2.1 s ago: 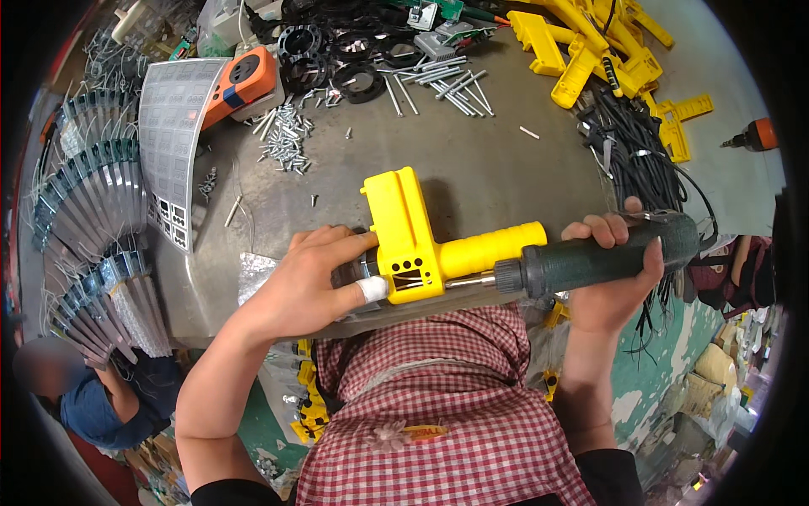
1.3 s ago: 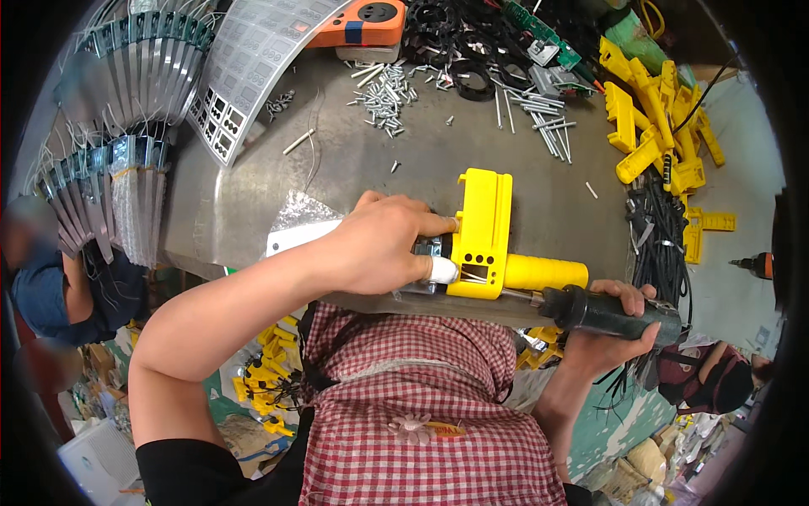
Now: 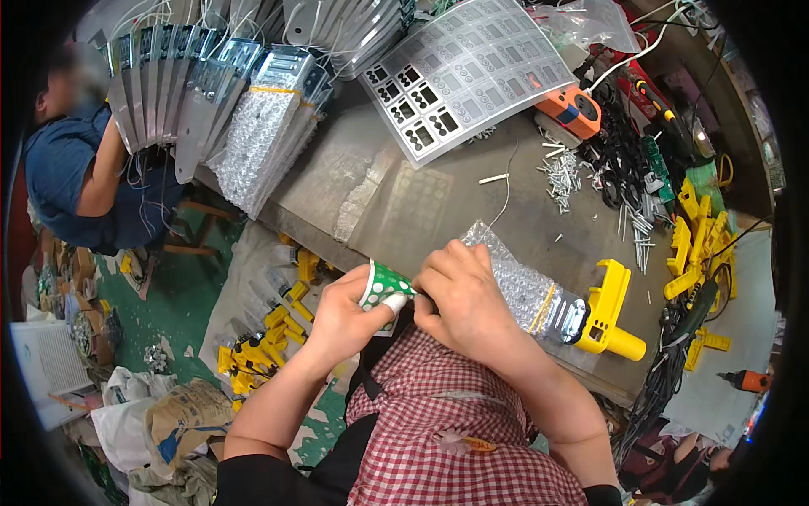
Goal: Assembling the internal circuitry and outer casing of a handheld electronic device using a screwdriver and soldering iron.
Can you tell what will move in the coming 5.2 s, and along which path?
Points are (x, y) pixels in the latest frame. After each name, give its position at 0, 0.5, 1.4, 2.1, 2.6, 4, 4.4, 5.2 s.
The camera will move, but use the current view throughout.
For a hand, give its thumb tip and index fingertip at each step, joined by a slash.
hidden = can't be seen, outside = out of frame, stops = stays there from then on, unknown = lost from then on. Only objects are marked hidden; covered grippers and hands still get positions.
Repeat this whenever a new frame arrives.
sheet of grey panel labels: (461, 76) (461, 76) (536, 64) (514, 34) (502, 51) (488, 56) stops
grey panel label sticker: hidden hidden hidden hidden (600, 133) (584, 330) (584, 327) hidden
left hand: (397, 301)/(400, 292) (418, 257)/(425, 243) (454, 105)/(458, 96) (487, 68)/(490, 61) (528, 117)/(511, 81) (545, 347)/(567, 307) (540, 347)/(576, 319) (491, 324)/(533, 293)
right hand: (421, 302)/(427, 293) (626, 293)/(631, 294) (616, 74)/(613, 55) (510, 59)/(507, 48) (617, 141)/(618, 123) (596, 331)/(618, 303) (593, 331)/(615, 305) (604, 346)/(620, 334)

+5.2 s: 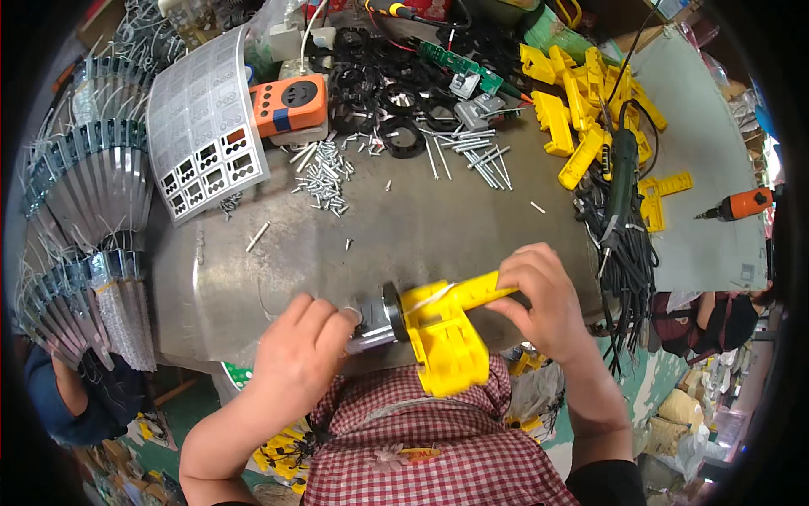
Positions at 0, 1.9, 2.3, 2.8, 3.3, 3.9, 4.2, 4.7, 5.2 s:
green circuit board with heat sink: hidden (505, 273) (490, 272) (491, 296) (492, 321) hidden hidden hidden (471, 313)
short white insulating sleeve: (258, 237) hidden hidden hidden (415, 267) (407, 300) hidden hidden hidden
left hand: (340, 359)/(349, 318) (402, 236)/(437, 183) (383, 270)/(409, 249) (391, 277)/(408, 259) (419, 283)/(411, 263) (385, 355)/(390, 342) (397, 357)/(384, 316) (378, 353)/(339, 276) (395, 336)/(401, 270)
right hand: (494, 307)/(504, 286) (518, 314)/(514, 295) (527, 289)/(536, 264) (447, 274)/(432, 251) (468, 277)/(472, 265) (450, 299)/(450, 291) (424, 322)/(423, 314) (404, 317)/(398, 288) (509, 369)/(501, 336)

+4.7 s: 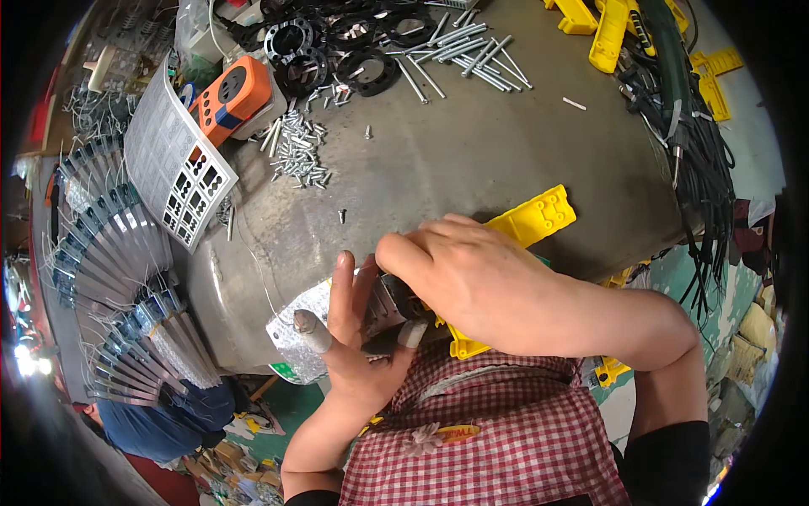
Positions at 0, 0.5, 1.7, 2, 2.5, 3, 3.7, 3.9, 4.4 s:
yellow tool housing with metal blade: (410, 296) (410, 296) (410, 296) (397, 267) (372, 277) (403, 254) (377, 251) stops
green circuit board with heat sink: hidden (505, 274) (433, 244) (428, 224) (378, 219) stops
black and yellow soldering iron: outside outside outside outside outside outside outside outside (498, 115)
thin solder wire: (257, 268) (257, 268) (257, 268) (257, 268) (257, 268) (257, 268) (322, 264) (344, 262) (377, 254)
left hand: (416, 327)/(332, 264) (415, 316)/(381, 249) (417, 319)/(414, 293) (319, 308)/(311, 282) (241, 335)/(243, 316) (239, 333)/(239, 320) (265, 297)/(255, 280) (330, 286)/(323, 263) (332, 266)/(340, 243)
right hand: (423, 290)/(403, 260) (566, 339)/(546, 304) (474, 330)/(437, 305) (468, 302)/(433, 261) (481, 308)/(463, 221) (514, 212)/(490, 160) outside outside (574, 31)/(548, 52)

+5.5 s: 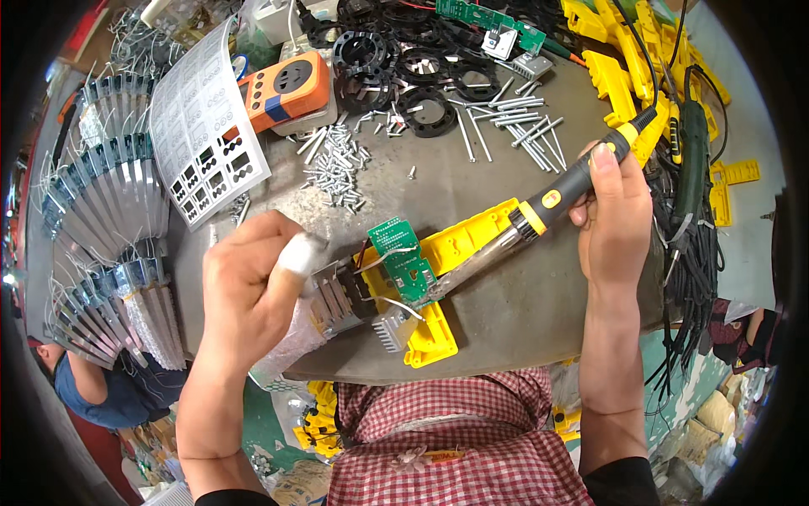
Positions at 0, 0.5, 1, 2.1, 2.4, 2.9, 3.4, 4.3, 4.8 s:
black and yellow soldering iron: (546, 205) (543, 211) (555, 216) (595, 180) (581, 179) (564, 174) (577, 175) (565, 174) (577, 167)
thin solder wire: (331, 259) hidden hidden (301, 224) (301, 224) (301, 224) (301, 224) (366, 270) (402, 295)
left hand: (322, 273)/(314, 261) (385, 285)/(390, 266) (374, 302)/(389, 281) (370, 307)/(398, 291) (372, 308)/(398, 292) (368, 313)/(400, 294) unknown
right hand: (601, 144)/(587, 159) (603, 139)/(588, 159) (599, 138)/(584, 158) (593, 155)/(586, 166) (596, 159)/(586, 167) (598, 158)/(583, 163) (621, 144)/(605, 161) (595, 141)/(577, 154) (591, 136)/(579, 161)

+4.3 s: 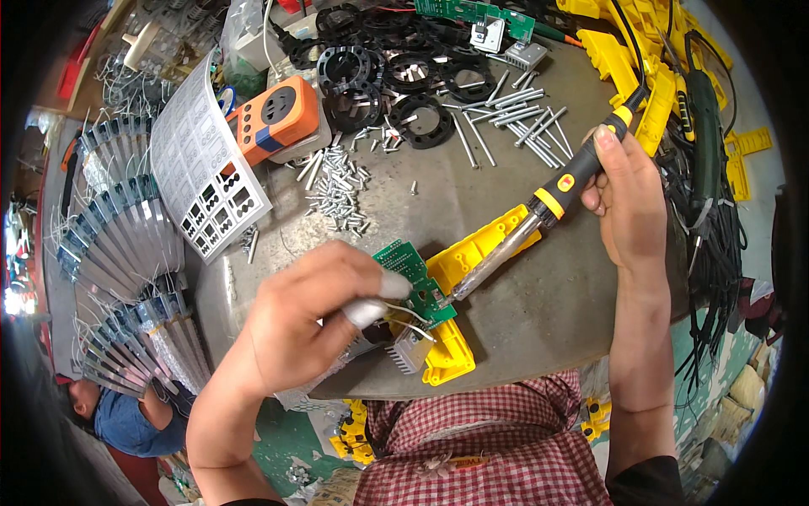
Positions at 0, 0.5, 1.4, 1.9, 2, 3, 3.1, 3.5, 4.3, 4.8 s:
black and yellow soldering iron: (560, 190) (556, 187) (554, 186) (556, 185) (556, 186) (557, 183) (559, 183) (558, 187) (555, 188) (613, 139)
thin solder wire: (374, 293) (413, 314) (415, 310) hidden hidden hidden hidden (322, 261) stops
left hand: (375, 315)/(398, 294) (399, 306)/(414, 263) (396, 300)/(405, 262) (386, 287)/(388, 257) (368, 297)/(369, 273) (395, 320)/(410, 301) (398, 320)/(414, 302) (403, 326)/(418, 303) (406, 332)/(420, 306) (414, 331)/(423, 304)
right hand: (600, 129)/(583, 144) (595, 124)/(586, 153) (595, 120)/(585, 152) (595, 123)/(585, 144) (596, 122)/(586, 154) (601, 119)/(588, 150) (601, 121)/(590, 150) (605, 120)/(588, 147) (601, 122)/(586, 147) (664, 93)/(643, 105)

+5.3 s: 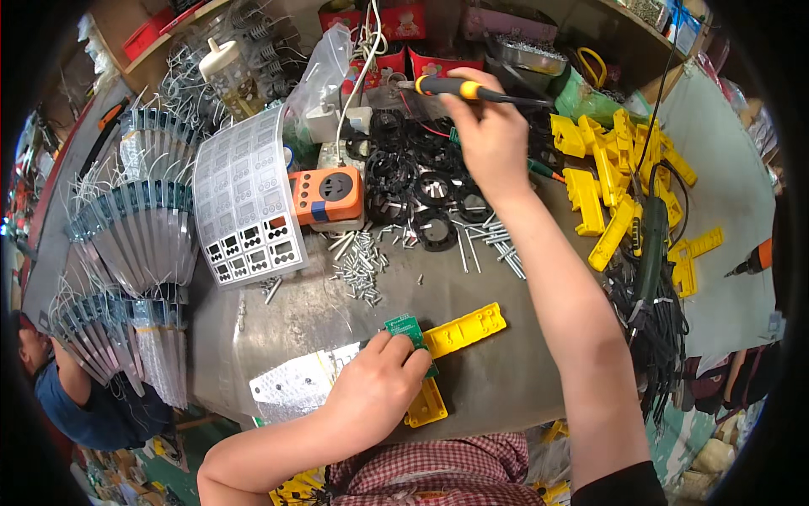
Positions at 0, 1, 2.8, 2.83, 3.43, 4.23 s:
black and yellow soldering iron: (442, 86) (424, 90) (414, 90) (429, 88) (533, 298) (526, 303)
left hand: (404, 383)/(415, 367) (389, 377)/(402, 362) (351, 268)/(367, 249) (350, 267)/(368, 248) (374, 363)/(385, 348) (380, 365)/(395, 343)
right hand: (446, 99)/(456, 79) (678, 317)/(685, 309) (413, 103)/(431, 74) (421, 99)/(434, 74) (572, 265)/(549, 270) (560, 272)/(541, 278)

